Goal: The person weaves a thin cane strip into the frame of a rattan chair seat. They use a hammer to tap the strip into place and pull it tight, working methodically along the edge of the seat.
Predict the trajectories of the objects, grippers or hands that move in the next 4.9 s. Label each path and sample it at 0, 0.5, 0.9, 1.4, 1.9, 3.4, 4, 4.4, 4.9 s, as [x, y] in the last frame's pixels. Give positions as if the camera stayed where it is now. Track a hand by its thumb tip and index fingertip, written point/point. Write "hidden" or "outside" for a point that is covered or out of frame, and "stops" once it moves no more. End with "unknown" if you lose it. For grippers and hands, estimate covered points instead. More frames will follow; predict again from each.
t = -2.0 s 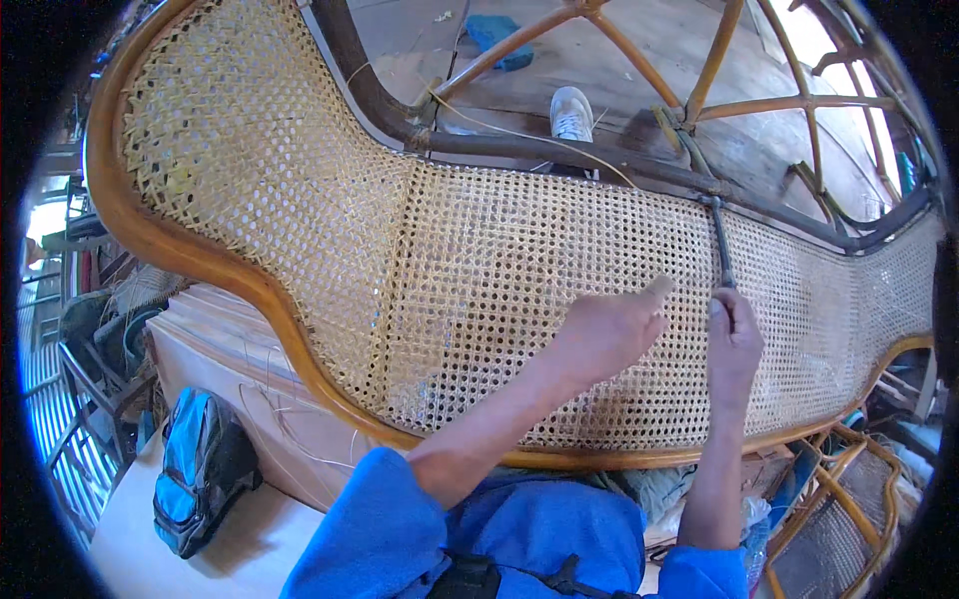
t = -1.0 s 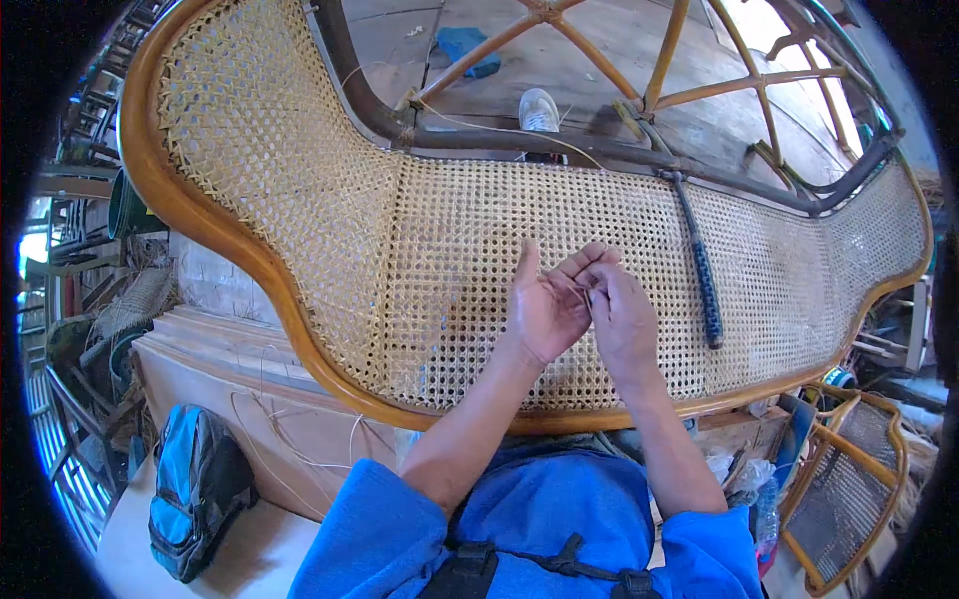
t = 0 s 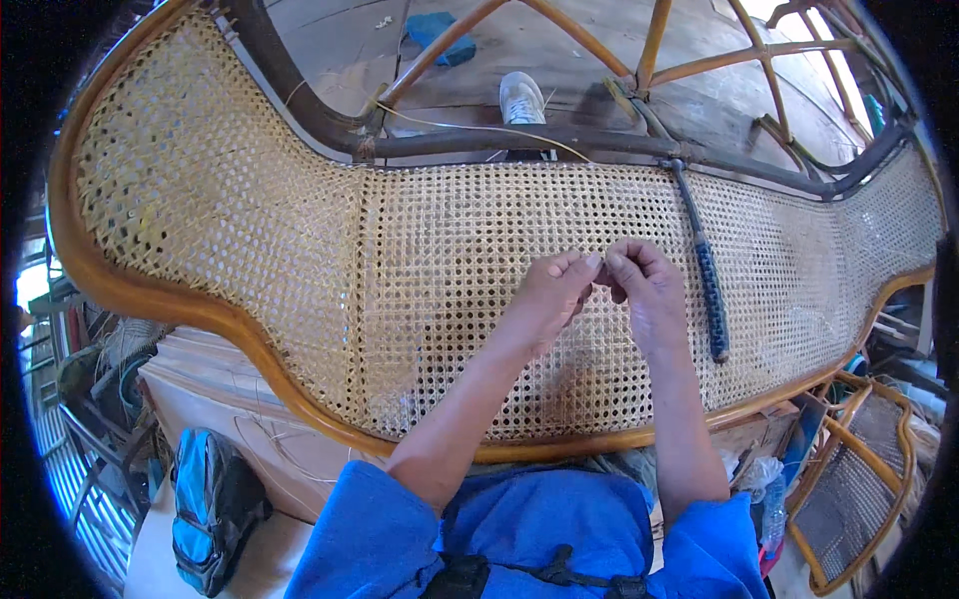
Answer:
black-handled scissors: hidden hidden [658, 558] [675, 540] [718, 547] [694, 568] hidden hidden hidden
short cane pieces: [602, 262] [639, 376] [656, 461] [673, 454] [690, 447] [675, 476] [665, 419] [635, 352] hidden
left hand: [597, 255]/[605, 281] [637, 382]/[633, 377] [654, 462]/[647, 462] [674, 455]/[669, 455] [687, 451]/[682, 450] [671, 481]/[664, 475] [661, 424]/[653, 417] [621, 370]/[616, 359] [561, 166]/[555, 172]
right hand: [611, 256]/[607, 254] [655, 386]/[648, 373] [693, 501]/[692, 497] [633, 517]/[642, 507] [666, 489]/[670, 469] [673, 475]/[674, 466] [682, 420]/[673, 420] [646, 352]/[638, 358] [624, 187]/[623, 181]

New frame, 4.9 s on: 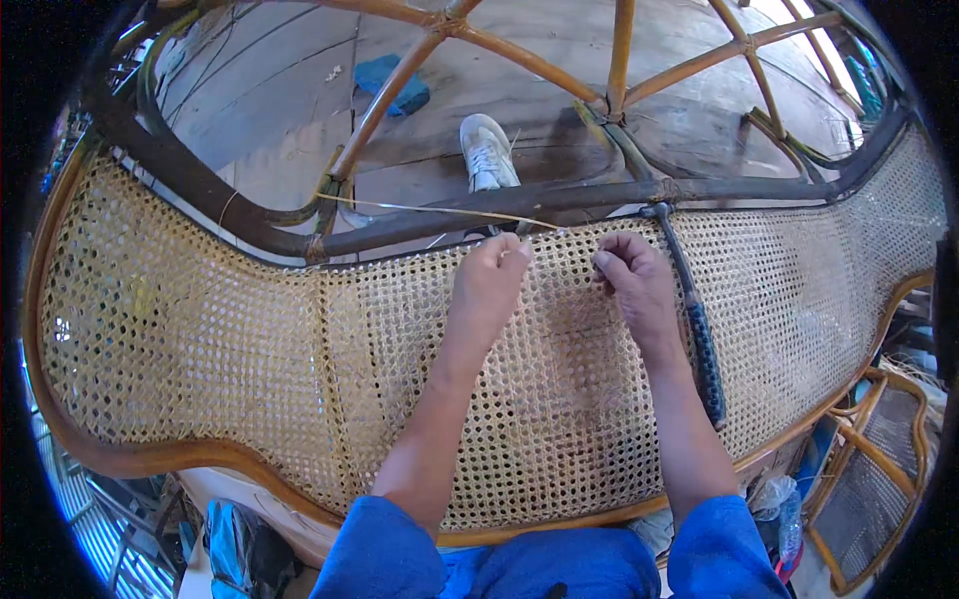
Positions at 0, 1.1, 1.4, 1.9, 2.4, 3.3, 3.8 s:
long thin cane strip: [420, 208] [393, 171] [395, 180] [373, 144] [370, 141] [400, 137] [392, 136]
left hand: [524, 245]/[521, 246] [528, 217]/[522, 214] [532, 223]/[526, 221] [548, 233]/[546, 228] stops
right hand: [599, 257]/[597, 249] [582, 226]/[575, 213] [576, 224]/[573, 211] [577, 225]/[575, 208] [576, 224]/[576, 212] [575, 219]/[577, 207] [579, 230]/[566, 211]

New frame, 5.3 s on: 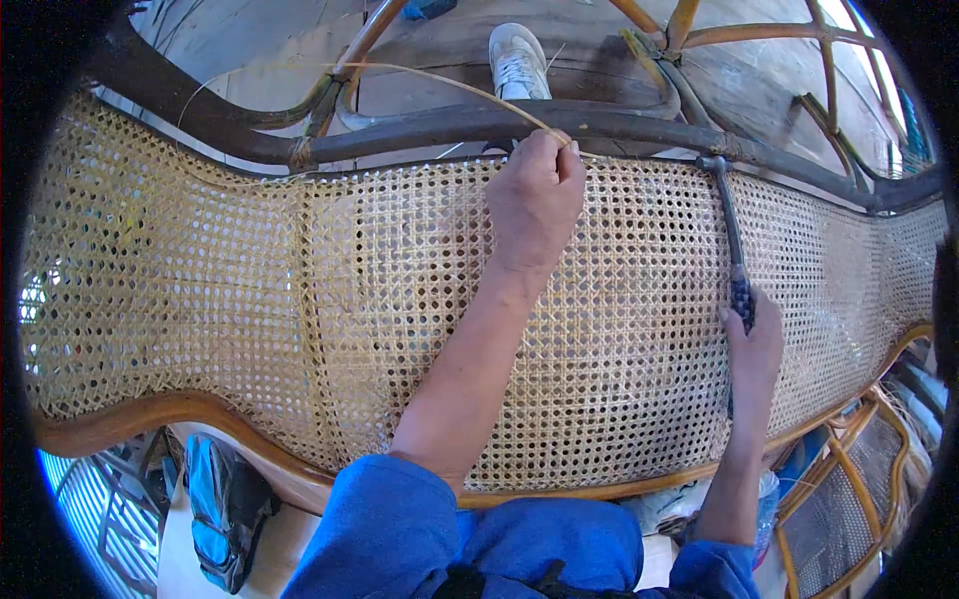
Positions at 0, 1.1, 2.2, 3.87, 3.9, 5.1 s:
hammer with blue grip: [740, 285] [668, 283] [664, 282] [755, 280] [755, 280] [702, 282]
long thin cane strip: [408, 70] [413, 87] [416, 57] [413, 95] [417, 97] [442, 114]
left hand: [570, 148]/[563, 147] [573, 153]/[564, 154] [580, 152]/[572, 148] [576, 141]/[563, 147] [579, 142]/[565, 149] [637, 208]/[626, 179]
right hand: [734, 308]/[751, 285] [665, 306]/[675, 311] [657, 305]/[666, 317] [694, 203]/[707, 177] [721, 212]/[731, 189] [684, 269]/[699, 270]

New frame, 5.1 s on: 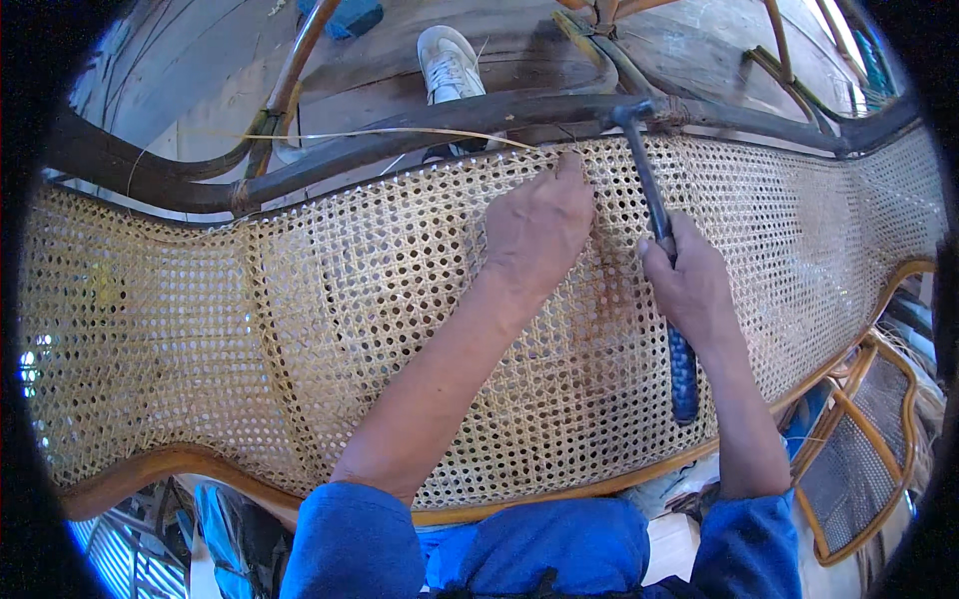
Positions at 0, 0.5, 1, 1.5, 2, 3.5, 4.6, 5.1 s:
right hand: [645, 247]/[663, 245] [637, 237]/[655, 248] [638, 234]/[653, 247] [639, 231]/[656, 246] [634, 237]/[653, 252] [660, 228]/[673, 245] stops

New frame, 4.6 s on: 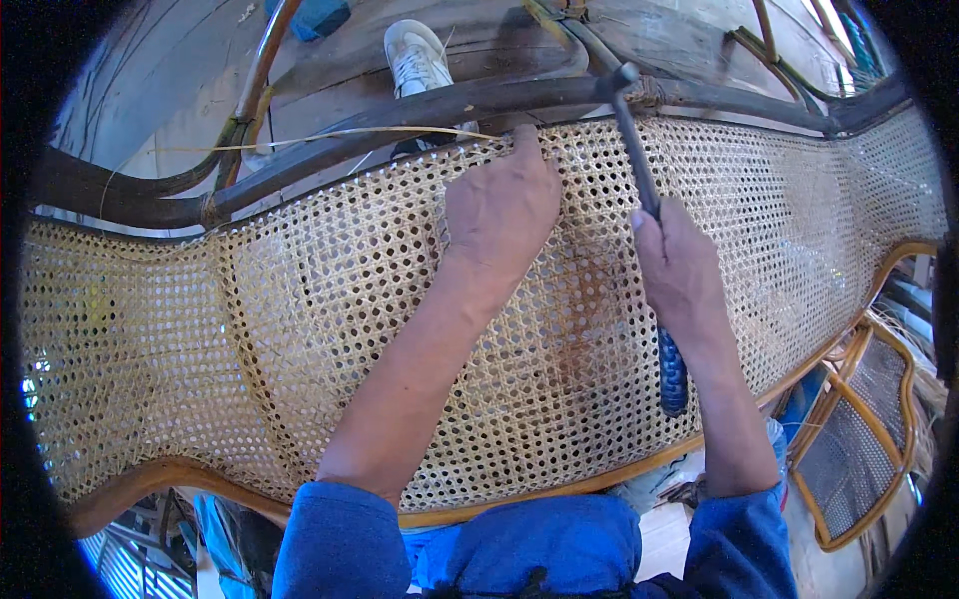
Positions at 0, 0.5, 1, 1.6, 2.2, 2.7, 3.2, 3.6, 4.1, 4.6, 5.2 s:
hammer with blue grip: [656, 240] [653, 247] [656, 240] [685, 263] [696, 231] [699, 224] [688, 227] [694, 227] [719, 236] [692, 232] [678, 243]
left hand: [546, 166]/[523, 139] [544, 167]/[521, 140] [547, 165]/[522, 138] [545, 166]/[524, 146] [537, 217]/[551, 214] [521, 219]/[546, 219] [491, 204]/[530, 208] [486, 207]/[526, 210] [521, 227]/[545, 241] [517, 224]/[545, 240] [525, 225]/[552, 236]
right hand: [636, 215]/[651, 230] [632, 217]/[649, 232] [635, 218]/[652, 235] [668, 248]/[677, 249] [685, 223]/[699, 206] [686, 218]/[699, 192] [660, 152]/[633, 110] [688, 173]/[690, 152] [695, 239]/[705, 237] [674, 227]/[688, 222] [660, 229]/[677, 232]

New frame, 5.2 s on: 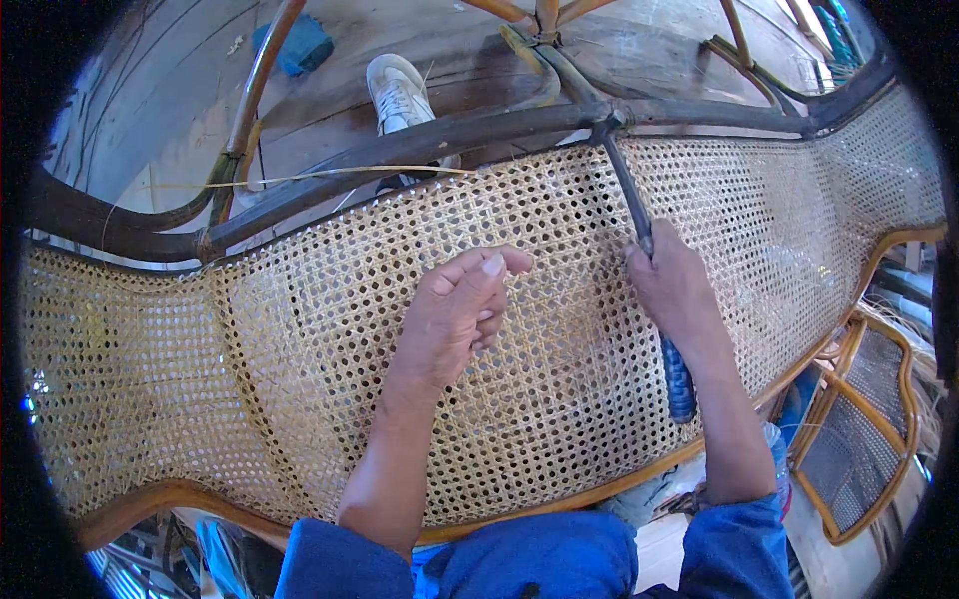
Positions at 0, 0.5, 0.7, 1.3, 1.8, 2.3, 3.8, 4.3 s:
hammer with blue grip: [652, 261] [696, 251] [694, 259] stops
black-handled scissors: hidden hidden hidden [635, 485] [625, 519] [738, 302] [763, 395] hidden
left hand: [498, 255]/[526, 263] [566, 174]/[549, 146] [577, 171]/[563, 150] [564, 142]/[559, 144] [585, 137]/[579, 141] [600, 147]/[596, 129] [586, 177]/[577, 145] [571, 197]/[557, 168]
right hand: [634, 248]/[652, 249] [687, 243]/[704, 214] [779, 301]/[785, 281] [626, 497]/[655, 484] [616, 520]/[637, 506] [726, 331]/[746, 307] [738, 400]/[742, 394] [717, 452]/[720, 439]

